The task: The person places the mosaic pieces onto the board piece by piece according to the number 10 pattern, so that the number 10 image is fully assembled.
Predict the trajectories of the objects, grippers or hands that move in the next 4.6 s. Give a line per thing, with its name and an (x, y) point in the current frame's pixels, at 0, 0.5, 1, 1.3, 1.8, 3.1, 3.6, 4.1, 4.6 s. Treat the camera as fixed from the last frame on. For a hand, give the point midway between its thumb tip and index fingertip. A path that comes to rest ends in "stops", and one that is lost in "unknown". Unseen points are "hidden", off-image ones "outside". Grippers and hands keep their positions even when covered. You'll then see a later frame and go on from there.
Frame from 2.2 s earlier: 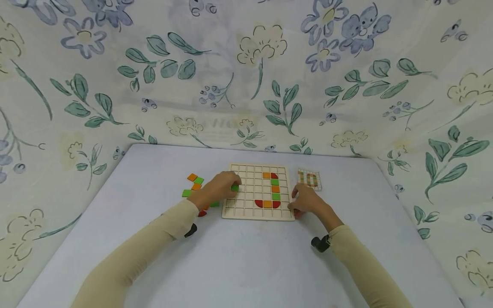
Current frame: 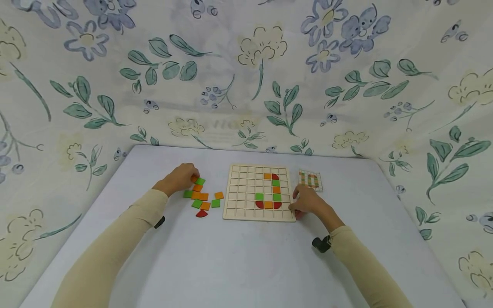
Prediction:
orange square tile: (194, 178) (198, 176) (242, 182) (255, 186) (258, 188) stops
green square tile: (200, 181) (200, 181) (200, 181) (200, 181) (200, 181) hidden (202, 179) (206, 176) (247, 177)
left hand: (185, 179) (191, 178) (233, 185) (246, 188) (248, 187) (213, 179) (194, 179) (199, 177) (239, 177)

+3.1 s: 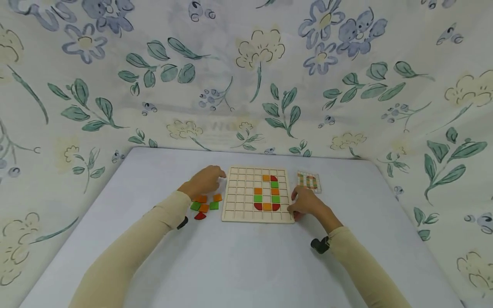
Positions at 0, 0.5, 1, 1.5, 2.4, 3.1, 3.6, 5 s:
green square tile: hidden (200, 181) (204, 178) (246, 179) (258, 183) stops
left hand: (212, 180) (193, 181) (198, 179) (238, 179) (249, 178) (231, 176) (194, 203) (190, 211)

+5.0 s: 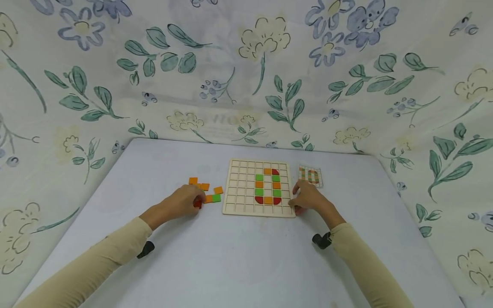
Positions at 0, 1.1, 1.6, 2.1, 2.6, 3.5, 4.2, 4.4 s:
red quarter-circle tile: (198, 203) (254, 168) (259, 169) stops
left hand: (191, 205) (244, 169) (250, 168) (251, 167) (251, 169) (191, 169) (186, 181) (187, 181)

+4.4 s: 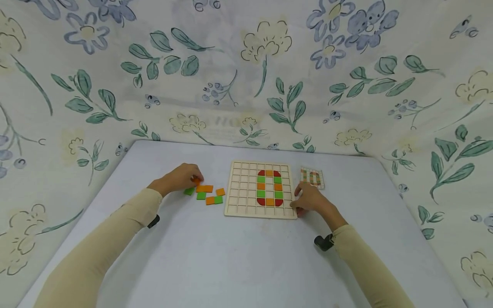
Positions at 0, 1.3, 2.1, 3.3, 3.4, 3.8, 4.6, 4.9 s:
orange square tile: (196, 181) (233, 169) stops
green square tile: (189, 191) hidden hidden (189, 188) (188, 189) (192, 186) (237, 170) (245, 170)
left hand: (189, 182) (225, 170) (226, 174) (181, 189) (180, 190) (183, 188) (229, 172) (235, 171)

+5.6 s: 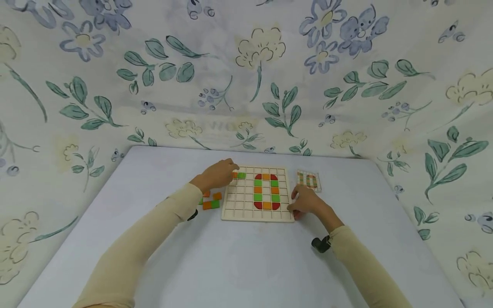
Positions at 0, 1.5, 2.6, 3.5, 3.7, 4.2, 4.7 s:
orange square tile: (206, 193) (236, 179) (241, 182) stops
green square tile: (198, 201) (198, 201) (198, 201) (205, 192) (222, 186) (241, 188) (240, 189)
left hand: (224, 173) (227, 181) (218, 187) (198, 195) (214, 190) (231, 190) (226, 190)

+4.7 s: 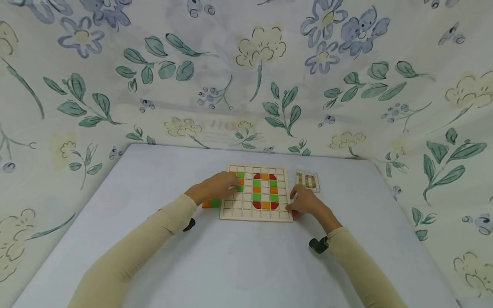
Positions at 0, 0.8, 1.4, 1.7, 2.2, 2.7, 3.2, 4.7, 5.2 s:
orange square tile: (197, 190) (195, 191) (203, 188) (225, 191) (239, 196) (238, 196) (238, 196) hidden hidden
orange square tile: (206, 204) (206, 204) (206, 204) (206, 204) (206, 204) (206, 204) (206, 204) (244, 201) (247, 205)
left hand: (225, 190) (187, 192) (195, 190) (216, 192) (229, 199) (218, 193) (198, 202) (236, 204) (234, 208)

